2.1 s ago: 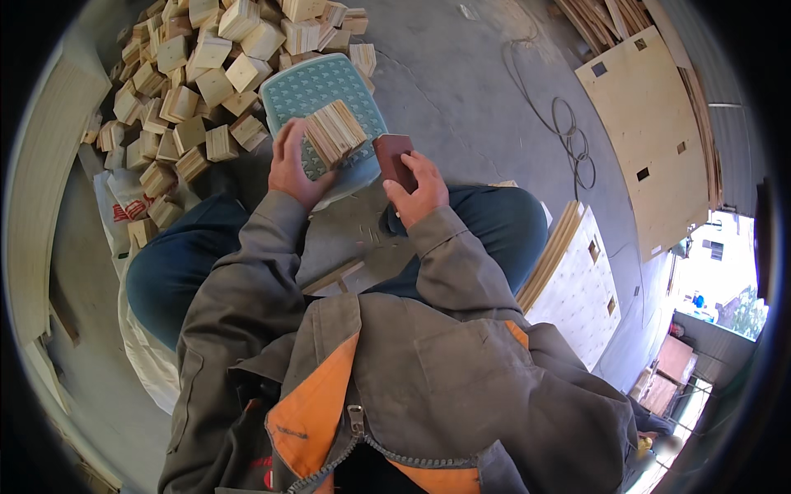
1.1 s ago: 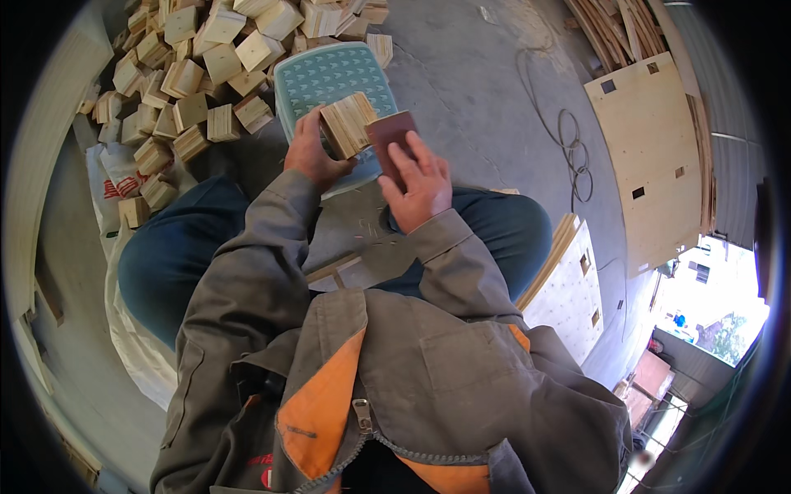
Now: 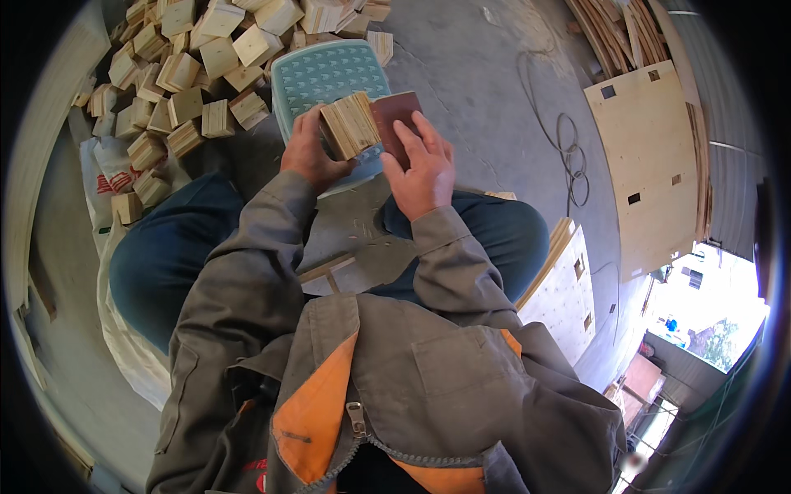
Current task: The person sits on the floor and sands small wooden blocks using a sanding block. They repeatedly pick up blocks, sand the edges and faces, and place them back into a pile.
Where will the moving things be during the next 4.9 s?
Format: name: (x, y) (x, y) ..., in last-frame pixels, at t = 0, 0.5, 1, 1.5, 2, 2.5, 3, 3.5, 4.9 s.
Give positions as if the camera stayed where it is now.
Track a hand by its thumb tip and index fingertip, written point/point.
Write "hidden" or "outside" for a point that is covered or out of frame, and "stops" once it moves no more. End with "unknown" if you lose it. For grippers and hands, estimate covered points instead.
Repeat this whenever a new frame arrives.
red-brown sanding block: (398, 125) (395, 143) (405, 102) (394, 126) (406, 130) (397, 122) (407, 136) (407, 120) (402, 98)
right hand: (387, 159)/(397, 124) (386, 177)/(391, 143) (392, 134)/(404, 99) (388, 161)/(391, 128) (393, 168)/(397, 132) (385, 155)/(389, 123) (397, 176)/(400, 143) (396, 155)/(397, 122) (384, 136)/(409, 92)

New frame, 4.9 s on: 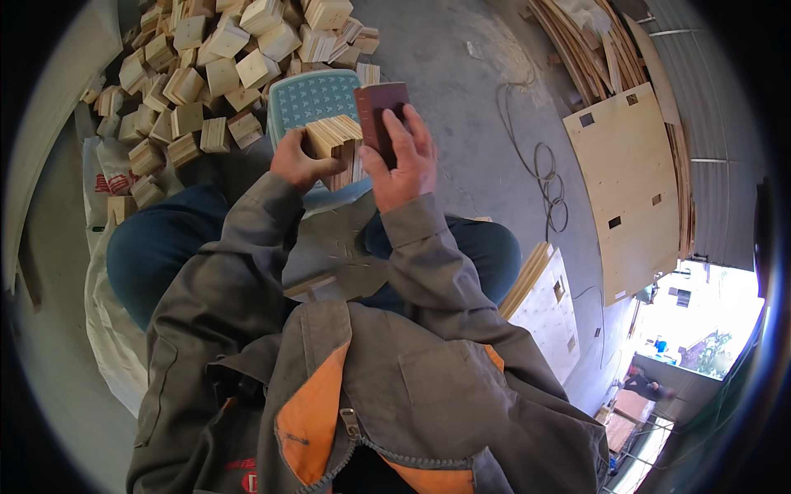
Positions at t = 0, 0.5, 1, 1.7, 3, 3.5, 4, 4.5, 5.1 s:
layered plywood block: (336, 148) (326, 134) (296, 165) (296, 170) (302, 184) (312, 180) (320, 197) stops
red-brown sanding block: (382, 120) (396, 203) (367, 187) (376, 182) (334, 188) (348, 176) (348, 177) (347, 174) (345, 180)
left hand: (339, 164)/(319, 133) (310, 138)/(305, 130) (298, 188)/(275, 144) (290, 207)/(264, 146) (304, 216)/(284, 159) (309, 214)/(291, 155) (315, 227)/(303, 168) stops
right hand: (365, 153)/(388, 115) (386, 236)/(398, 201) (360, 207)/(379, 176) (373, 196)/(389, 170) (336, 211)/(342, 188) (346, 193)/(357, 171) (346, 196)/(354, 176) (347, 192)/(355, 173) (344, 200)/(352, 179)

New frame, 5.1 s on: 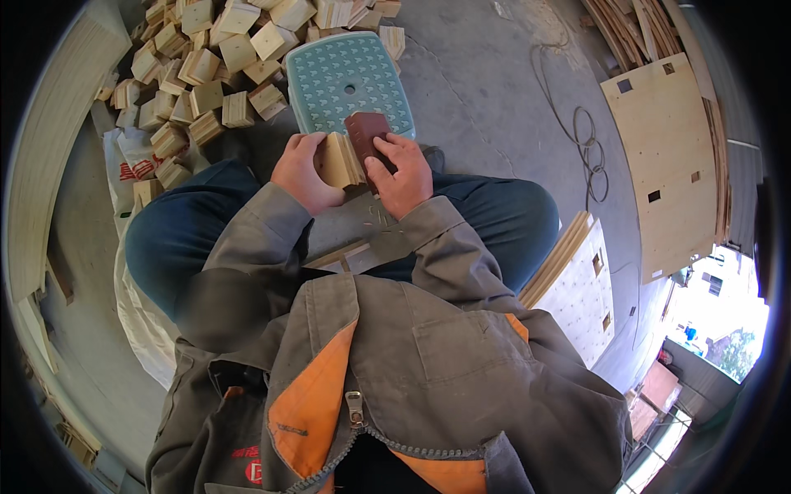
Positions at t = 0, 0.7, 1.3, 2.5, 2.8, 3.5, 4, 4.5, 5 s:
layered plywood block: (341, 159) (349, 164) (348, 160) (316, 128) (312, 123) (294, 114) (288, 111) (328, 125) (351, 149)
red-brown sanding block: (370, 143) (376, 134) (376, 133) (378, 150) (400, 131) (385, 113) (365, 69) stops
left hand: (338, 192)/(323, 136) (343, 194)/(334, 138) (342, 192)/(330, 134) (317, 158)/(287, 106) (311, 150)/(286, 98) (307, 127)/(267, 102) (300, 122)/(264, 98) (329, 148)/(296, 103) (325, 169)/(352, 127)
right hand: (369, 164)/(377, 142) (375, 151)/(382, 130) (375, 150)/(384, 128) (378, 166)/(387, 142) (395, 148)/(411, 124) (382, 125)/(401, 104) (376, 93)/(394, 71) (369, 150)/(390, 115) (349, 184)/(392, 111)

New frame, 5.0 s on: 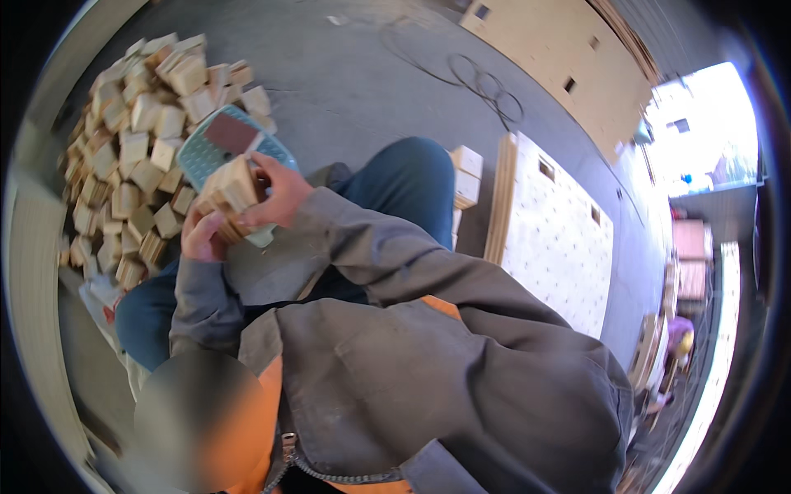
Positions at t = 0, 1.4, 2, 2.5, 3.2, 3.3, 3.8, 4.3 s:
layered plywood block: (232, 195) (451, 224) (451, 219) (452, 218) hidden hidden hidden hidden
left hand: (215, 217)/(227, 180) (217, 216)/(215, 212) (229, 217)/(225, 214) (233, 212)/(228, 209) (249, 214)/(237, 205) (250, 214)/(237, 205) (255, 216)/(242, 207) (259, 217)/(246, 209)
right hand: (243, 221)/(251, 152) (442, 224)/(475, 220) (436, 220)/(469, 221) (436, 228)/(472, 226) (450, 182)/(463, 177) (449, 153)/(462, 146) (308, 137)/(313, 109) (274, 206)/(268, 179)

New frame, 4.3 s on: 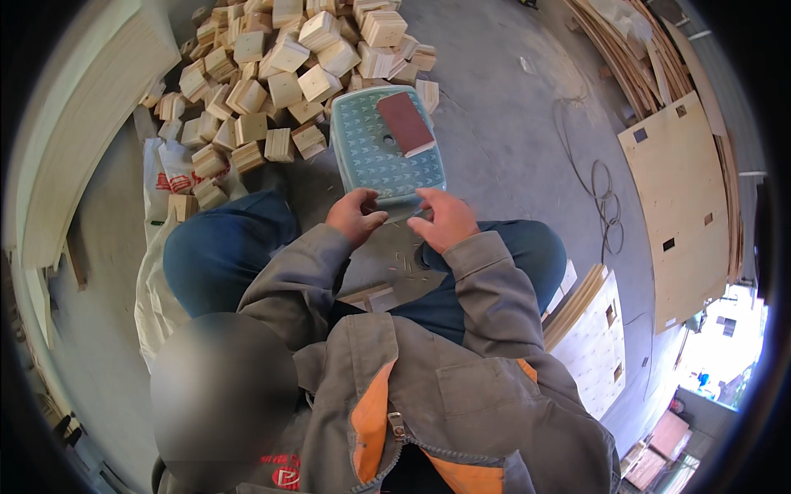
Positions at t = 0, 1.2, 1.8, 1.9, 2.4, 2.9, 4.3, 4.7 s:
layered plywood block: hidden (424, 119) (424, 119) (424, 119) (424, 119) (425, 120) (502, 135) (396, 161)
left hand: (384, 216)/(374, 197) (307, 131)/(307, 117) (282, 128)/(281, 100) (284, 144)/(284, 108) (289, 166)/(284, 128) (304, 175)/(307, 131) (307, 171)/(309, 134) (303, 170)/(300, 139)
right hand: (411, 222)/(418, 192) (418, 205)/(430, 173) (460, 136)/(486, 119) (451, 141)/(479, 122) (419, 138)/(442, 124) (418, 145)/(440, 136) (518, 146)/(521, 147) (409, 179)/(446, 148)

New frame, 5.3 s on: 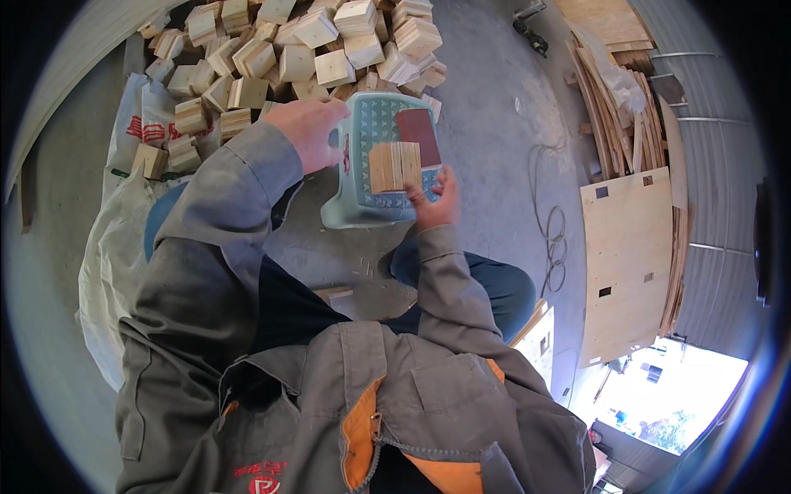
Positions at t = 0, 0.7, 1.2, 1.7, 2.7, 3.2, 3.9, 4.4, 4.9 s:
red-brown sanding block: (418, 136) (413, 134) (452, 165) (414, 185) (405, 140) (406, 183) (402, 169) (409, 152) (406, 157)
left hand: (331, 155)/(339, 115) (348, 165)/(355, 133) (355, 182)/(367, 124) (378, 206)/(368, 133) (388, 190)/(381, 144) (384, 170)/(383, 157) (395, 181)/(380, 140) stops
right hand: (402, 185)/(444, 168) (404, 155)/(429, 128) (444, 182)/(465, 161) (406, 214)/(433, 174) (390, 165)/(408, 130) (390, 207)/(407, 169) (390, 194)/(406, 157) (394, 174)/(411, 138) (394, 178)/(412, 142)

